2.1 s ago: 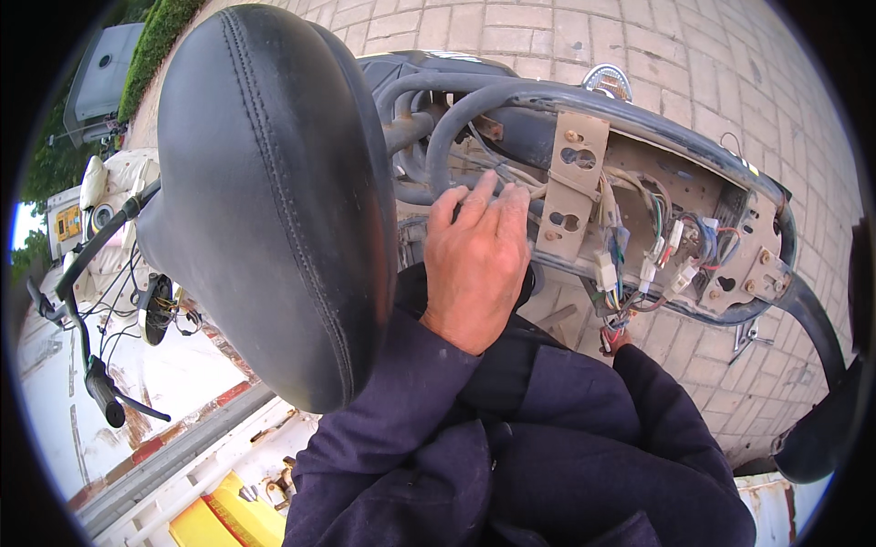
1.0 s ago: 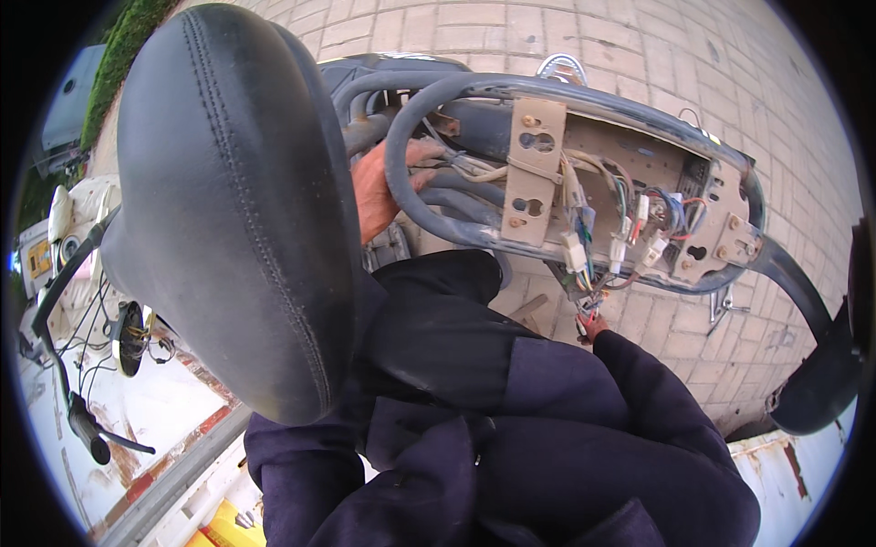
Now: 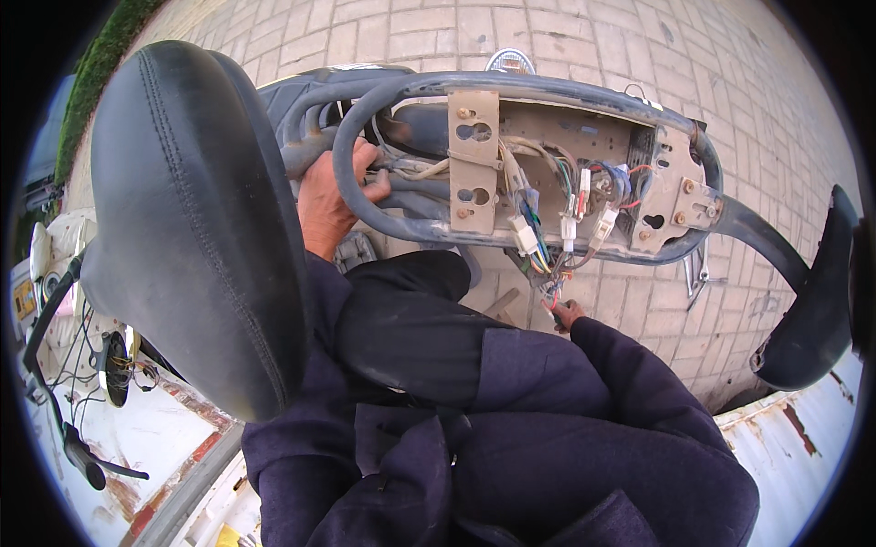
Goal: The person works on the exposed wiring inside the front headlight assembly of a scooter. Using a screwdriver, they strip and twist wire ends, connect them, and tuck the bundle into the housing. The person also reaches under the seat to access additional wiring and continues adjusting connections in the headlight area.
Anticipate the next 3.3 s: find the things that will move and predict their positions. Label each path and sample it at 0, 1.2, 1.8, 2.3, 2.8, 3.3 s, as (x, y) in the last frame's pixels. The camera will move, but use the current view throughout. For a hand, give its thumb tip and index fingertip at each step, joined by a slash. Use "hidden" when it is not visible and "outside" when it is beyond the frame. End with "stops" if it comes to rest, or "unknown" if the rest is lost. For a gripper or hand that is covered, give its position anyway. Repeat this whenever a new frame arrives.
green-handled screwdriver: (558, 316) (568, 300) stops
left hand: (377, 175)/(368, 162) (389, 171)/(377, 159) (391, 169)/(375, 159) (390, 169)/(373, 156) (392, 169)/(373, 162) (398, 178)/(376, 163)

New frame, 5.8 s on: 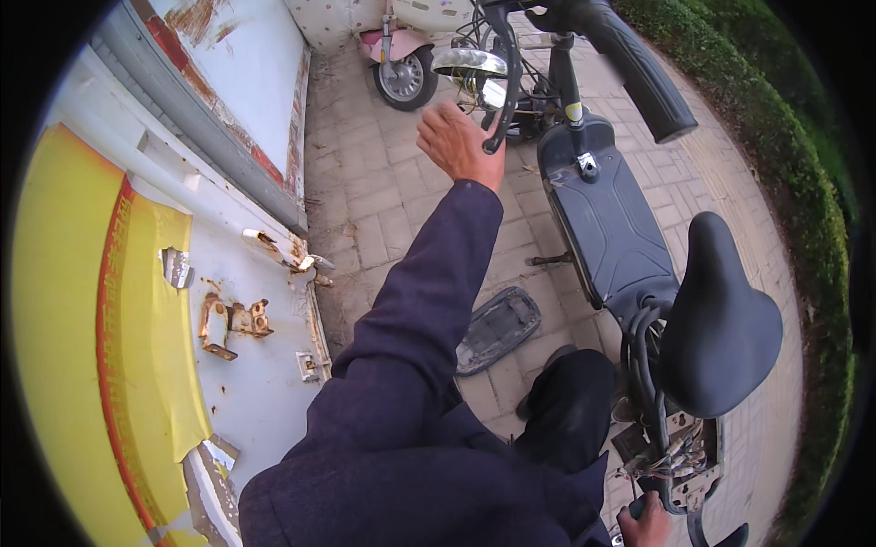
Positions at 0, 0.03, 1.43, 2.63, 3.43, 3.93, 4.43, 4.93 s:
green-handled screwdriver: (638, 507) (642, 505) (545, 128) (557, 128) (531, 131) stops
scooter headlight assembly: (472, 71) (472, 71) (500, 76) (497, 69) (483, 64) (482, 69) stops
bundle of colored headlight wires with connectors: hidden hidden (507, 94) (521, 123) (494, 111) stops
left hand: (503, 117)/(455, 109) (503, 114)/(455, 106) (522, 119)/(517, 109) (457, 79)/(456, 86) (468, 71)/(452, 70) (479, 80)/(477, 85) (468, 79)/(479, 75) (463, 72)/(479, 75)
right hand: (619, 512)/(634, 502) (625, 510)/(641, 498) (536, 101)/(529, 101) (560, 95)/(547, 100) (526, 103)/(517, 102) (530, 99)/(516, 102) stops

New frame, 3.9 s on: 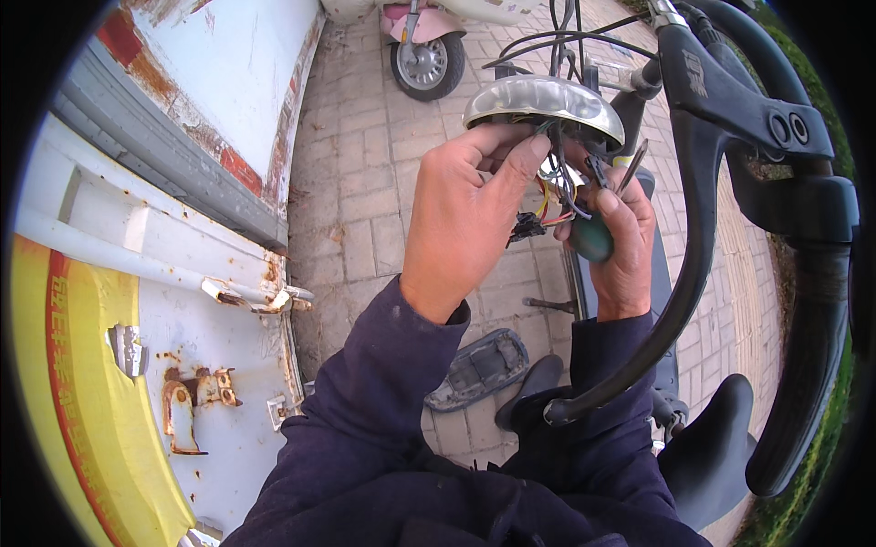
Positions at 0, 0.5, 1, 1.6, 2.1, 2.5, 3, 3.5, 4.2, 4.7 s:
green-handled screwdriver: (594, 234) (597, 219) (594, 221) (597, 226) (587, 243) (608, 235) (619, 245) (614, 241) stops
scooter headlight assembly: (545, 115) (540, 114) (541, 116) (545, 116) (538, 115) (563, 116) (569, 108) (567, 109) (558, 96) (549, 98)
bundle of colored headlight wires with connectors: (552, 194) (555, 195) (554, 194) (556, 194) (547, 190) (574, 198) (574, 204) (568, 200) (558, 195) (557, 194)
left hand: (547, 149)/(536, 147) (529, 140)/(543, 132) (523, 128)/(543, 132) (529, 136)/(550, 128) (532, 144)/(553, 135) (526, 142)/(519, 126) (519, 83)/(498, 82) (522, 82)/(479, 90) (528, 87)/(503, 89) (520, 124)/(504, 106)
right hand: (603, 186)/(582, 180) (612, 170)/(583, 165) (602, 172)/(580, 172) (600, 173)/(582, 165) (567, 196)/(558, 180) (606, 193)/(598, 187) (630, 192)/(605, 172) (607, 201)/(600, 191) (603, 195)/(596, 174) (611, 193)/(596, 179)

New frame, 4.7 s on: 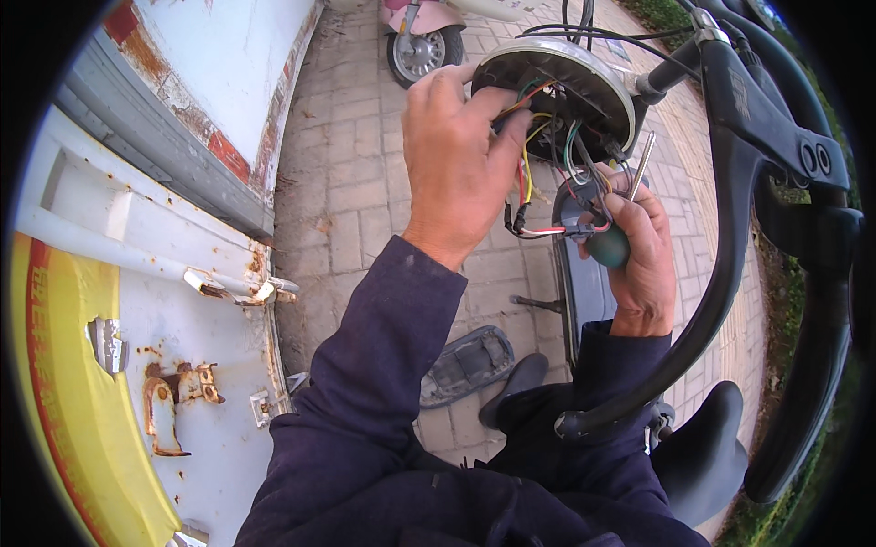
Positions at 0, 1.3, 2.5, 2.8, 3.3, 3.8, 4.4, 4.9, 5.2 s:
green-handled screwdriver: (609, 241) (599, 230) (594, 230) (593, 231) (598, 221) (610, 217) (605, 215) stops
scooter headlight assembly: (554, 96) (536, 96) (524, 96) (524, 95) (527, 98) (538, 103) (556, 112) (563, 119) (562, 120)
bundle of colored headlight wires with connectors: (558, 194) (563, 187) (560, 171) (559, 172) (561, 175) (565, 169) (571, 175) (574, 179) (572, 183)
left hand: (525, 120)/(510, 100) (543, 165)/(543, 156) (574, 206)/(561, 168) (568, 217)/(558, 180) (568, 190)/(559, 195) (575, 193)/(578, 170) (564, 198)/(569, 174) (560, 217)/(563, 215) (555, 199)/(566, 198)
right hand: (613, 195)/(598, 181) (597, 186)/(585, 172) (592, 186)/(579, 184) (589, 188)/(576, 183) (564, 211)/(569, 184) (592, 175)/(594, 179) (602, 168)/(604, 162) (617, 161)/(605, 164) (622, 159)/(606, 160)

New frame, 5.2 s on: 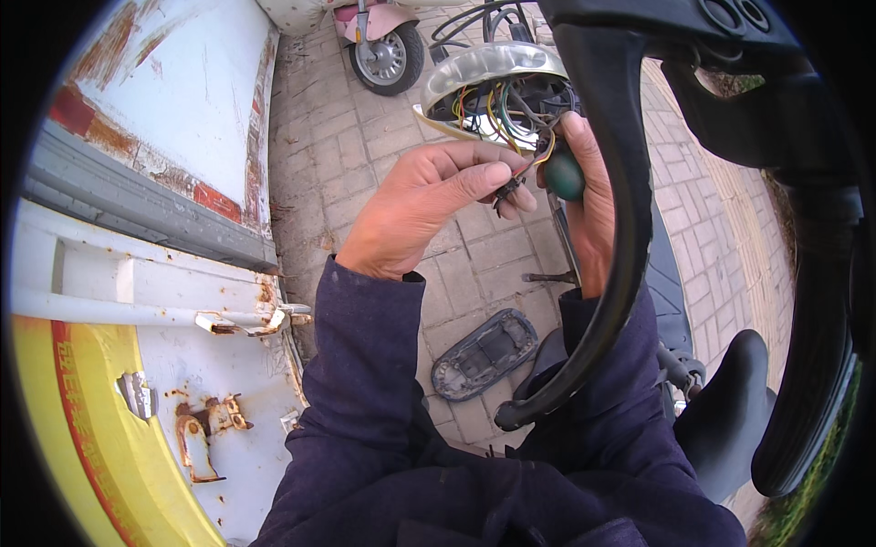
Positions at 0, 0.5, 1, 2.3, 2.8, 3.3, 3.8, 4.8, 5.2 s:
green-handled screwdriver: (565, 174) (566, 175) (563, 175) (541, 192) (542, 193) (511, 201) (544, 102) (537, 97) (530, 57)
scooter headlight assembly: (498, 92) (497, 89) (498, 88) (482, 98) (481, 102) (447, 88) (443, 83) (434, 79) (442, 81)
bundle of colored headlight wires with connectors: (526, 153) (525, 154) (523, 158) (500, 147) (503, 152) (465, 140) (457, 132) (418, 116) (426, 130)
left hand: (507, 174)/(524, 170) (506, 181)/(525, 174) (504, 163)/(529, 167) (516, 172)/(511, 187) (508, 171)/(520, 181) (449, 160)/(466, 157) (455, 145)/(467, 149) (409, 120)/(415, 120) (424, 116)/(432, 113)
right hand: (574, 115)/(561, 120) (572, 117)/(559, 122) (565, 121)/(553, 128) (526, 161)/(526, 156) (531, 154)/(522, 143) (488, 168)/(479, 150) (498, 93)/(507, 55) (507, 88)/(506, 74) (486, 29)/(478, 28)

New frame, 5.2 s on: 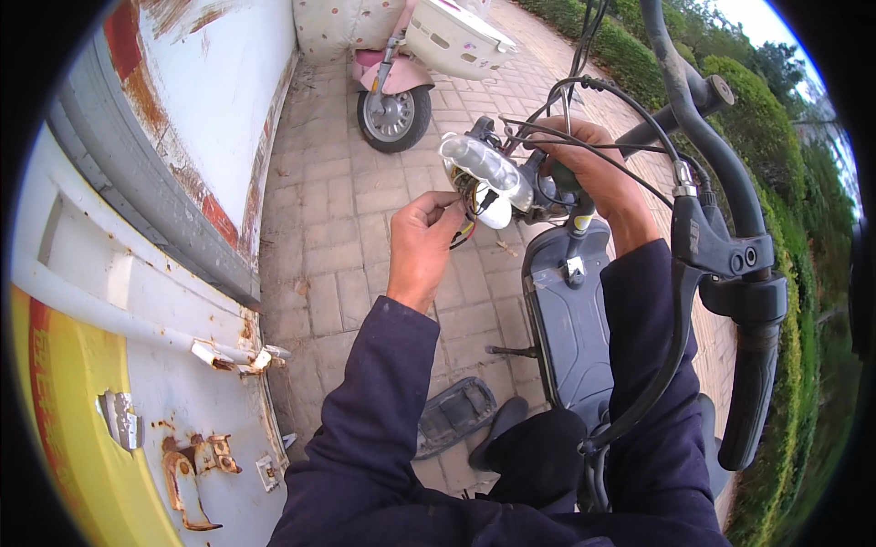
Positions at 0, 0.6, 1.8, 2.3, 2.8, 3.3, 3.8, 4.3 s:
green-handled screwdriver: (564, 171) (566, 178) (553, 181) (552, 187) (554, 174) (568, 170) (565, 172) (576, 177)
scooter headlight assembly: (487, 174) (507, 177) (484, 172) (491, 171) (470, 149) (481, 149) (496, 169) (513, 181)
bundle of colored headlight wires with connectors: (463, 215) (486, 218) (463, 196) (463, 191) (468, 197) (473, 203) (478, 209) (481, 225)
left hand: (466, 202)/(470, 199) (485, 211)/(491, 210) (485, 189)/(485, 190) (501, 195)/(490, 183) (499, 185)/(472, 187) (501, 190)/(479, 181) (521, 209)/(506, 190) (484, 201)/(493, 187)
right hand: (538, 138)/(528, 133) (536, 139)/(527, 144) (523, 138)/(518, 137) (527, 137)/(522, 141) (536, 127)/(529, 132) (553, 123)/(542, 127) stops

